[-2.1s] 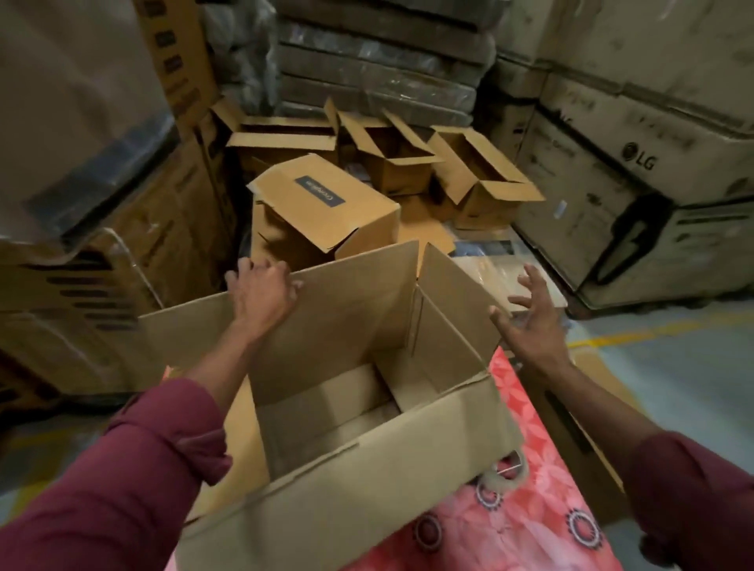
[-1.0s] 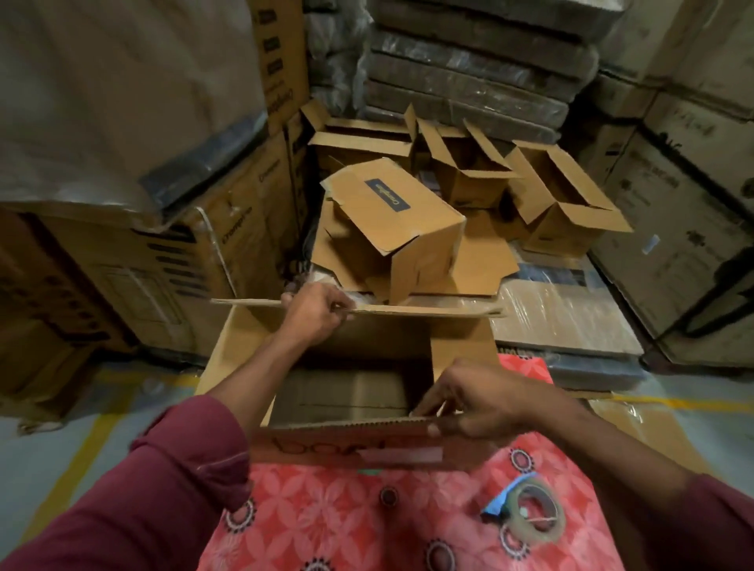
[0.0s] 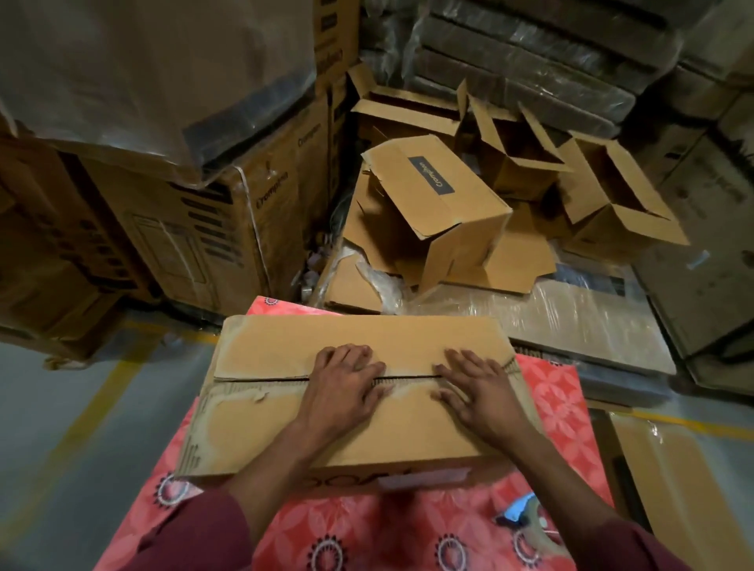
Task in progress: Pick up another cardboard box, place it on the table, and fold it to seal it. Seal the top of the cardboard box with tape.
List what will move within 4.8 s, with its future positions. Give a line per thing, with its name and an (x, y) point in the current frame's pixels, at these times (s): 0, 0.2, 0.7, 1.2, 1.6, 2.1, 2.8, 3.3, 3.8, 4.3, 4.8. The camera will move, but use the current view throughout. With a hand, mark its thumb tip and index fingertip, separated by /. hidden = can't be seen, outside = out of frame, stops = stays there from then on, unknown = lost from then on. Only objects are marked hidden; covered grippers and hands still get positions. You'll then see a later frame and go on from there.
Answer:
brown boAt cardboard box: (359, 400) (352, 406) (352, 405) (365, 400) (369, 394) (371, 416) (369, 408) stops
blue tape dispenser with clear tape roll: (533, 522) (533, 522) (546, 521) (520, 551) (379, 462) (287, 349) (277, 359) (266, 346) (279, 374) (265, 379) (276, 382)
left hand: (387, 387)/(378, 372) (453, 418)/(428, 371) (493, 426)/(454, 370) (477, 427)/(444, 366) (277, 414)/(256, 358) (238, 374)/(239, 350) (244, 351)/(258, 346) (183, 362)/(188, 370) (177, 373)/(182, 391) (212, 390)/(187, 407) (259, 433)/(256, 362)
right hand: (437, 389)/(436, 371) (461, 382)/(461, 370) (558, 514)/(530, 489) (536, 536)/(504, 513) (395, 452)/(404, 436) (316, 342)/(309, 310) (313, 360)/(291, 318) (295, 356)/(276, 316) (298, 385)/(287, 348) (271, 387)/(277, 356) (286, 392)/(285, 374)

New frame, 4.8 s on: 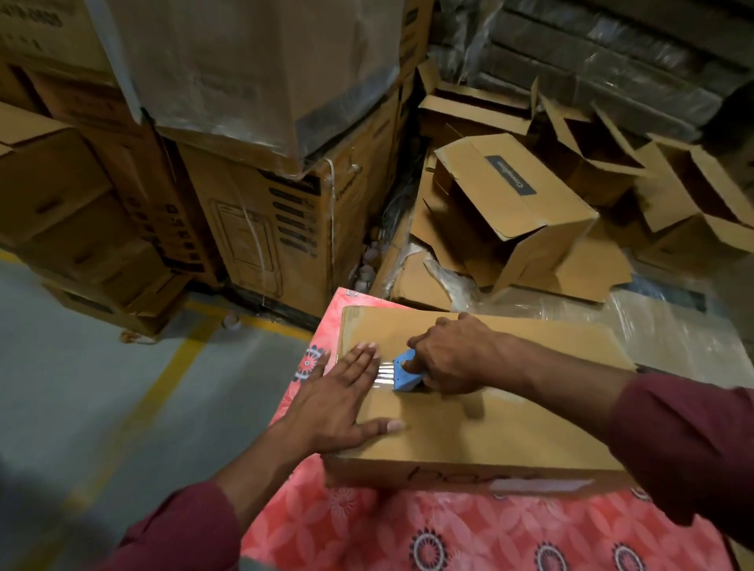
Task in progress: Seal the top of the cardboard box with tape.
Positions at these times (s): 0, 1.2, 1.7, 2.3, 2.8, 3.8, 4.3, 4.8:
brown boAt cardboard box: (483, 406) (457, 404) (454, 398) (445, 390) (399, 401) (399, 395) (412, 389) (438, 391)
blue tape dispenser with clear tape roll: (415, 373) (481, 367) (539, 376) (571, 372) (536, 402) (652, 421) (711, 456) (663, 477)
left hand: (396, 421)/(378, 352) (405, 414)/(395, 342) (405, 414)/(395, 342) (514, 441)/(484, 361) (437, 462)/(433, 378) (537, 488)/(511, 394) (552, 474)/(512, 390) (587, 476)/(536, 391)
right hand: (421, 384)/(411, 366) (459, 371)/(456, 358) (516, 380)/(498, 357) (542, 389)/(510, 349) (502, 409)/(487, 384) (618, 422)/(592, 406) (682, 469)/(638, 440) (601, 468)/(591, 461)

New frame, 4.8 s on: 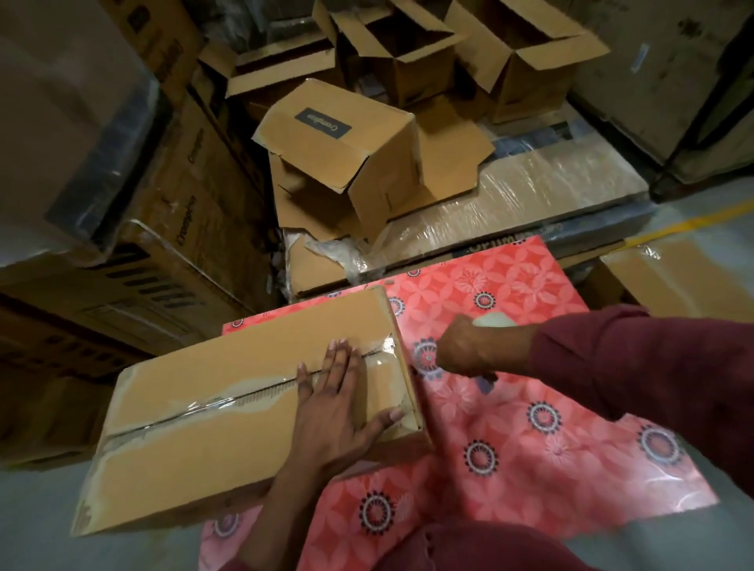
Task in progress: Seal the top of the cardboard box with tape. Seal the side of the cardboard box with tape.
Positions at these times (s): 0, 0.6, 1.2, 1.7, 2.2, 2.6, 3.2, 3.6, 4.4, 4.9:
brown boAt cardboard box: (253, 406) (273, 398) (262, 404) (259, 410) (343, 309) stops
blue tape dispenser with clear tape roll: (489, 353) (498, 382) (499, 379) (480, 392) (480, 392) (487, 386) (474, 427) (409, 456) (276, 424) (349, 387)
left hand: (395, 406)/(356, 345) (443, 388)/(406, 335) (497, 428)/(466, 367) (421, 402)/(386, 359) (336, 406)/(362, 359) (359, 400)/(350, 356) (420, 450)/(445, 463) (365, 442)/(402, 450) (246, 413)/(250, 406) (245, 421)/(252, 411)
right hand: (467, 363)/(462, 360) (488, 366)/(472, 380) (482, 358)/(458, 350) (365, 309)/(367, 299) (440, 349)/(450, 356) (491, 377)/(467, 363) (493, 414)/(471, 398) (436, 455)/(414, 422) (309, 426)/(300, 370) (375, 387)/(354, 346)

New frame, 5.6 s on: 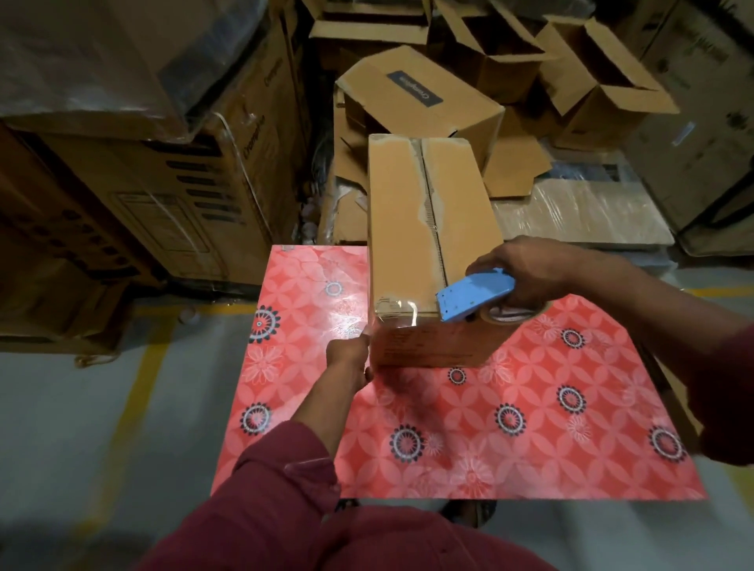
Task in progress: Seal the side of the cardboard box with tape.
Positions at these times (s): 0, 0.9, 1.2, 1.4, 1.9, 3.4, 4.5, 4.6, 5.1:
brown boAt cardboard box: (434, 247) (434, 245) (436, 244) (440, 242) (462, 234) (445, 240) (439, 233) (438, 232) (428, 243)
blue tape dispenser with clear tape roll: (483, 298) (602, 310) (587, 331) (562, 327) (556, 375) (543, 361) stops
left hand: (377, 330)/(369, 345) (452, 370)/(425, 298) (448, 363)/(425, 296) (448, 358)/(427, 300) (535, 325)/(521, 285) (559, 272)/(531, 296) (520, 248)/(527, 244) (499, 238)/(507, 237) (363, 329)/(395, 272)
right hand: (491, 307)/(467, 275) (625, 312)/(568, 278) (605, 336)/(554, 301) (575, 326)/(531, 306) (570, 374)/(529, 362) (441, 364)/(493, 335) (502, 318)/(540, 286) (488, 305)/(507, 274) (459, 331)/(480, 289)

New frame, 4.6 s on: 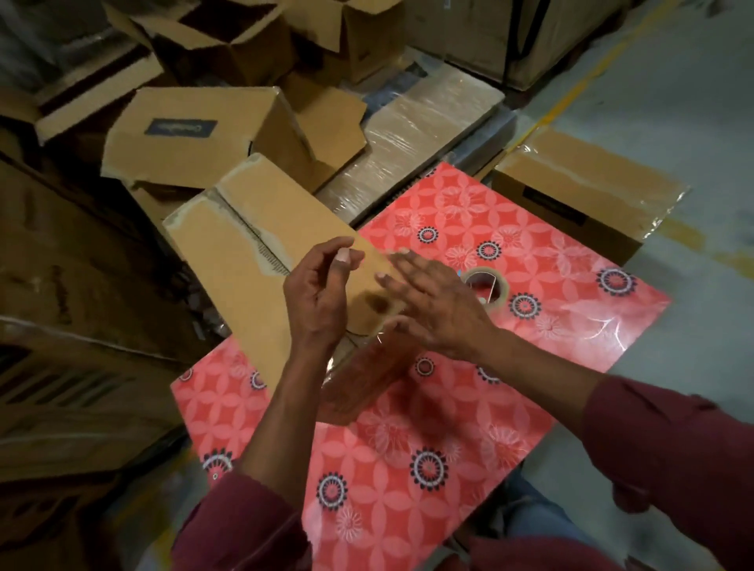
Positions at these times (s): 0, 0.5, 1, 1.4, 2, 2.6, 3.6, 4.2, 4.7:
brown boAt cardboard box: (289, 283) (289, 299) (295, 299) (296, 295) (290, 293) (290, 292) (286, 302) (303, 292) (313, 301)
left hand: (343, 253)/(351, 244) (293, 439)/(278, 361) (295, 435)/(285, 359) (300, 425)/(286, 357) (313, 410)/(290, 352) (299, 389)/(291, 364) (276, 389)/(279, 363) (228, 357)/(235, 360) (268, 366)/(263, 375)
right hand: (389, 314)/(383, 270) (384, 357)/(373, 299) (353, 391)/(329, 350) (349, 398)/(309, 366) (318, 432)/(308, 366) (316, 403)/(312, 366) (329, 402)/(307, 375) (390, 251)/(389, 267) (397, 296)/(383, 294)

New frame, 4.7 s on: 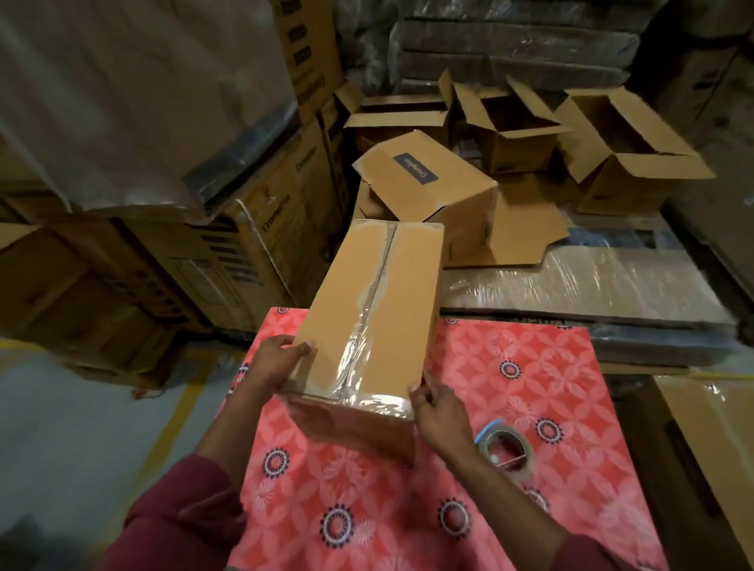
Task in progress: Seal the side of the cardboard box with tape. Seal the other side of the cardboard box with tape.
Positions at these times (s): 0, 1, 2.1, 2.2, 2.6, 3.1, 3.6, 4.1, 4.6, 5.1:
brown boAt cardboard box: (368, 336) (325, 333) (285, 332) (288, 331) (279, 334) (283, 338) (300, 335) (288, 345) (270, 339) (272, 346)
left hand: (310, 347)/(303, 350) (291, 397)/(302, 370) (144, 418)/(176, 403) (146, 416)/(169, 403) (161, 416)/(169, 398) (179, 415)/(167, 402) (223, 396)/(208, 397) (337, 374)/(330, 386) (275, 350)/(264, 367) (317, 366)/(286, 390)
right hand: (414, 384)/(414, 374) (368, 395)/(352, 349) (155, 418)/(189, 373) (165, 406)/(191, 373) (190, 401)/(191, 371) (213, 414)/(191, 372) (326, 351)/(336, 333) (391, 416)/(399, 385) (288, 408)/(310, 397) (383, 289)/(381, 305)

